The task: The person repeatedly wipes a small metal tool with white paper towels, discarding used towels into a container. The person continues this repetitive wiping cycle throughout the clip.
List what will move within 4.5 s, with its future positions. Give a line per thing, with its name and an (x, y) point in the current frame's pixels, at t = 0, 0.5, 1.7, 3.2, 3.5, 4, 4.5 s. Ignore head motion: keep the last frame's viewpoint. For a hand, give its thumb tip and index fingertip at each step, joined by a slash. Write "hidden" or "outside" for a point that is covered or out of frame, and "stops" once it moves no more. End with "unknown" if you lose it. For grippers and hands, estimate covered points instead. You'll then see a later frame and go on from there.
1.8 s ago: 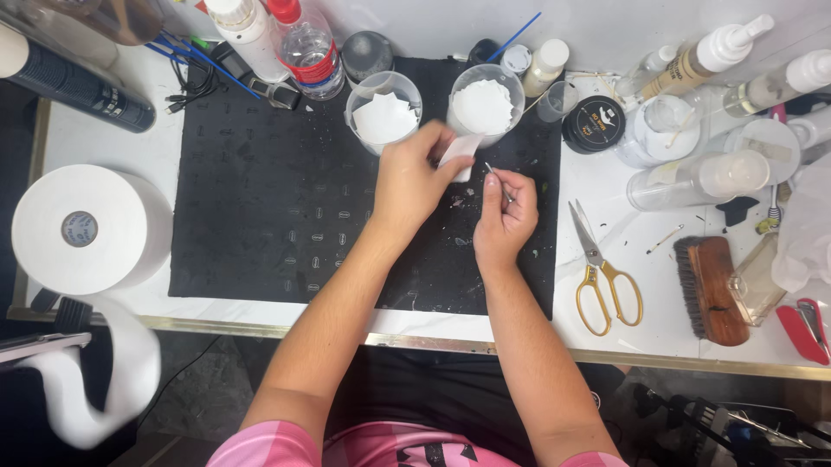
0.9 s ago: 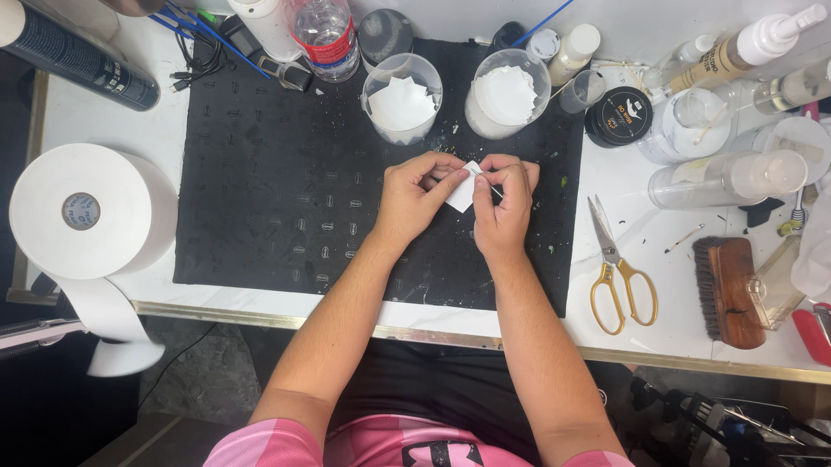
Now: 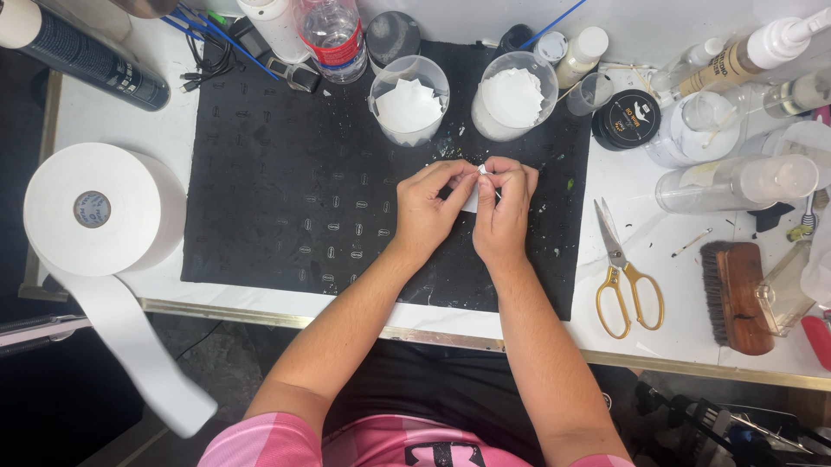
small thin metal tool: (493, 187) (496, 184) (512, 189) (502, 185) stops
white paper towel square: (471, 191) (464, 173) hidden hidden hidden hidden hidden
white paper towel square: hidden hidden hidden (469, 185) (469, 184) (475, 177) (487, 177)
left hand: (473, 177)/(472, 166) (452, 158)/(451, 142) (498, 84)/(497, 76) (476, 171)/(476, 162) (475, 172)/(473, 162) (480, 172)/(479, 159) (485, 172)/(482, 163)
right hand: (482, 178)/(486, 181) (490, 178)/(491, 182) (500, 172)/(502, 178) stops

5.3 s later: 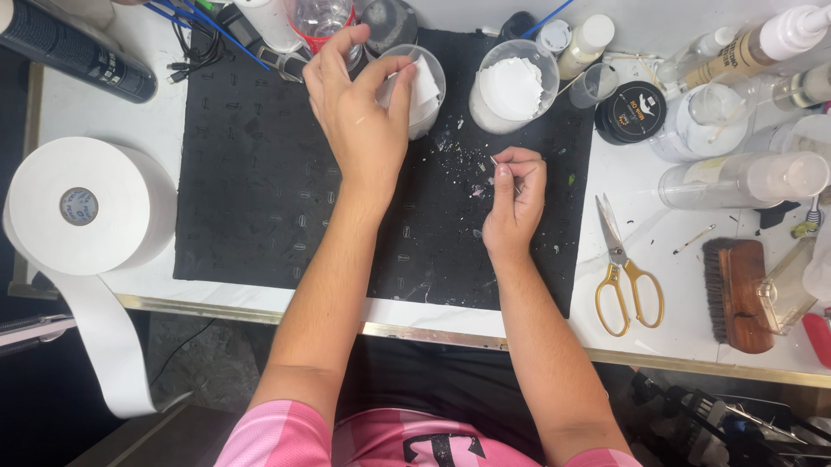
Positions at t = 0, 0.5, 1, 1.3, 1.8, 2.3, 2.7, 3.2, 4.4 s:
small thin metal tool: (504, 173) (512, 176) (514, 178) (515, 175) (521, 176) (505, 181) (503, 182) (501, 182) (510, 171)
white paper towel square: hidden hidden hidden hidden (485, 159) (472, 183) (470, 187) (471, 189) (469, 163)
left hand: (413, 73)/(406, 65) (521, 85)/(505, 67) (492, 73)/(490, 67) (514, 67)/(514, 56) (489, 162)/(465, 154) (477, 173)/(475, 157) (478, 172)/(476, 160) (476, 169)/(475, 158) (451, 151)/(452, 139)

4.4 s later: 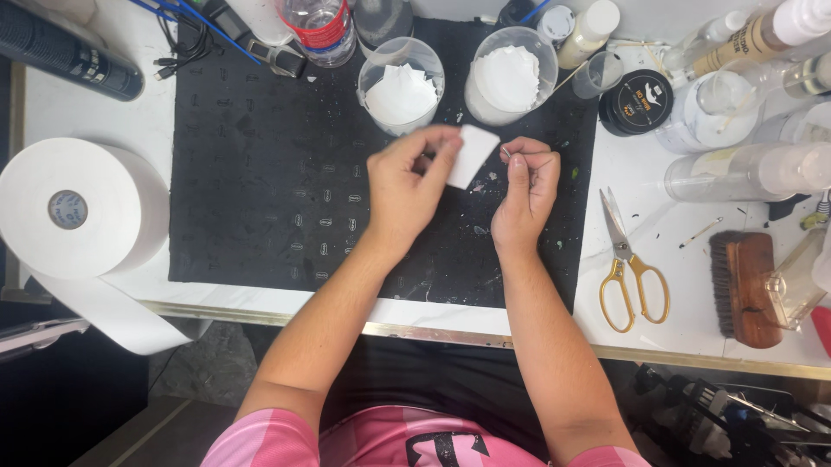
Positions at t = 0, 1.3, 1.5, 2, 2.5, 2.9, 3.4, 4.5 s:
white paper towel square: hidden hidden (531, 68) (481, 158) (476, 163) (475, 166) (481, 171) (464, 145)
left hand: (454, 142)/(455, 129) (509, 49)/(500, 43) (531, 70)/(523, 55) (489, 158)/(488, 138) (488, 156)/(486, 144) (488, 158)/(487, 145) (491, 162)/(488, 150) (455, 136)/(452, 119)

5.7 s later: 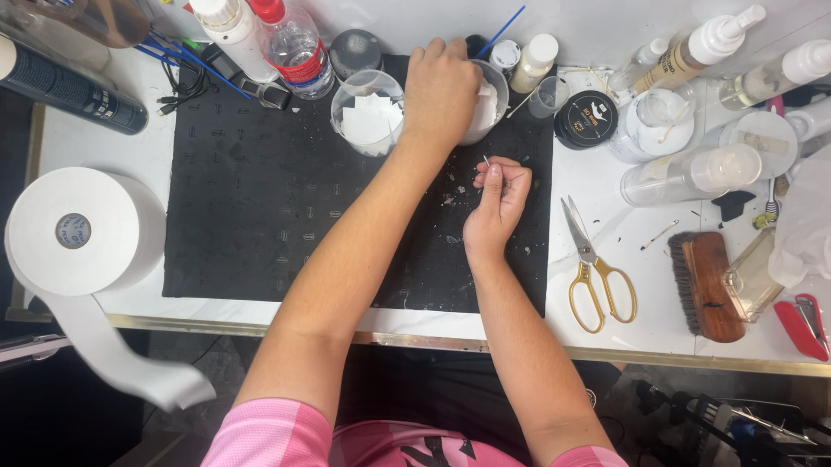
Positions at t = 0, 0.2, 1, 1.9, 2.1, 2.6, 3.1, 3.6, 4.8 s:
small thin metal tool: (495, 173) (495, 172) (465, 183) (461, 185) (462, 187) (464, 180) (460, 181) (459, 181) (480, 190)
white paper towel square: hidden (446, 125) (433, 188) (438, 191) (438, 183) (378, 132) hidden hidden hidden
left hand: (465, 81)/(467, 83) (456, 125)/(446, 120) (434, 173)/(432, 164) (439, 178)/(434, 170) (439, 179)/(435, 171) (362, 122)/(344, 116) (374, 120)/(373, 109) (380, 118)/(373, 104) (466, 107)/(458, 104)
right hand: (496, 168)/(491, 172) (496, 169)/(494, 172) (455, 174)/(457, 176) (455, 176)/(456, 178) (456, 177)/(459, 179) (463, 174)/(464, 178) (460, 176)/(462, 179) (458, 177)/(460, 180) (473, 174)/(472, 179)

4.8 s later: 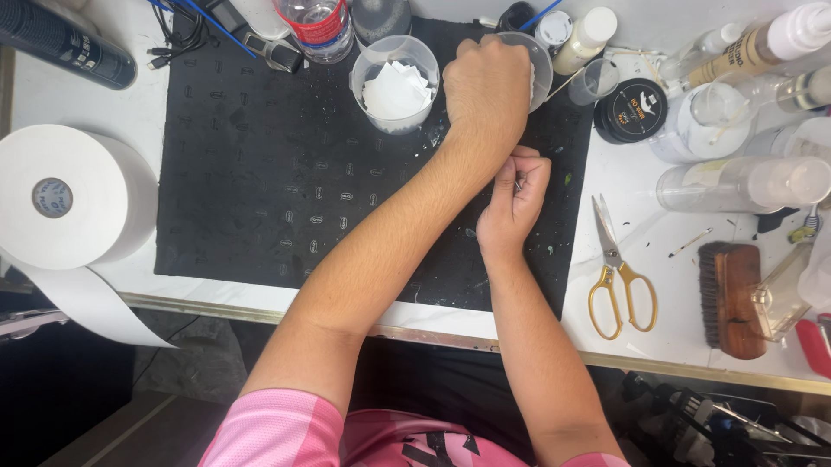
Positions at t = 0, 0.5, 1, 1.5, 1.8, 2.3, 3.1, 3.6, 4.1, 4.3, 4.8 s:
small thin metal tool: (514, 178) (517, 174) (513, 164) (532, 170) (494, 171) (492, 170) (495, 171) (497, 173) (499, 170) stops
clear plastic cup of paper squares: (395, 84) (395, 84) (395, 84) (395, 84) (395, 84) (395, 84) (395, 84) (395, 84) (395, 84) (395, 84) (376, 113)
white paper towel square: hidden hidden hidden (495, 137) (467, 169) (461, 166) (462, 170) (466, 171) (462, 161) (430, 123) (378, 84)
left hand: (505, 82)/(496, 78) (499, 76)/(497, 75) (497, 74)/(493, 68) (501, 137)/(479, 122) (481, 168)/(453, 138) (471, 163)/(470, 145) (474, 160)/(473, 147) (479, 163)/(477, 153) (458, 150)/(456, 134) (416, 119)/(414, 105) (363, 62)/(355, 60)
right hand: (508, 160)/(506, 164) (515, 160)/(512, 165) (516, 160)/(515, 165) (536, 170)/(536, 168) (493, 164)/(494, 165) (493, 165)/(494, 167) (491, 165)/(494, 167) (492, 164)/(493, 166) (500, 161)/(498, 164) stops

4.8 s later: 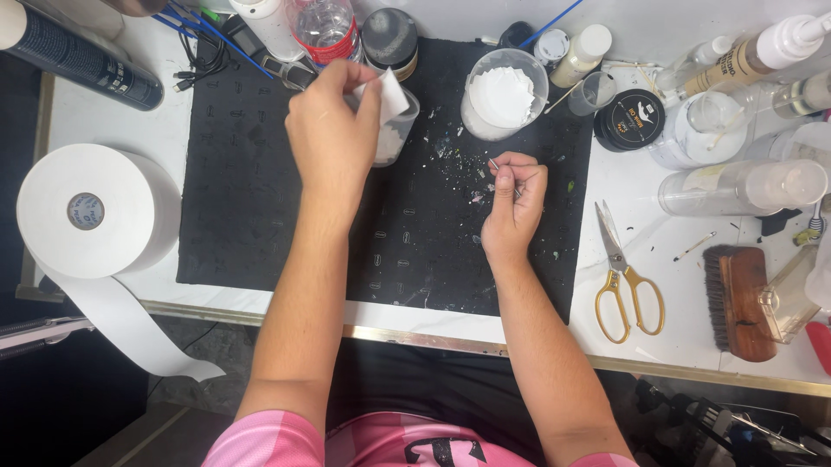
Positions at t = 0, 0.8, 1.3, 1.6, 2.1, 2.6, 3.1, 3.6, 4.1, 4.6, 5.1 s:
white paper towel square: hidden hidden hidden hidden hidden (479, 179) (474, 179) (474, 180) (495, 174) (476, 171) (391, 140)
left hand: (375, 78)/(367, 76) (481, 87)/(476, 71) (500, 100)/(486, 73) (497, 100)/(480, 73) (511, 71)/(505, 66) (484, 170)/(483, 156) (481, 170)/(478, 158) (482, 170)/(481, 158) (496, 180)/(494, 166) (473, 161)/(473, 150) (386, 123)/(381, 108)

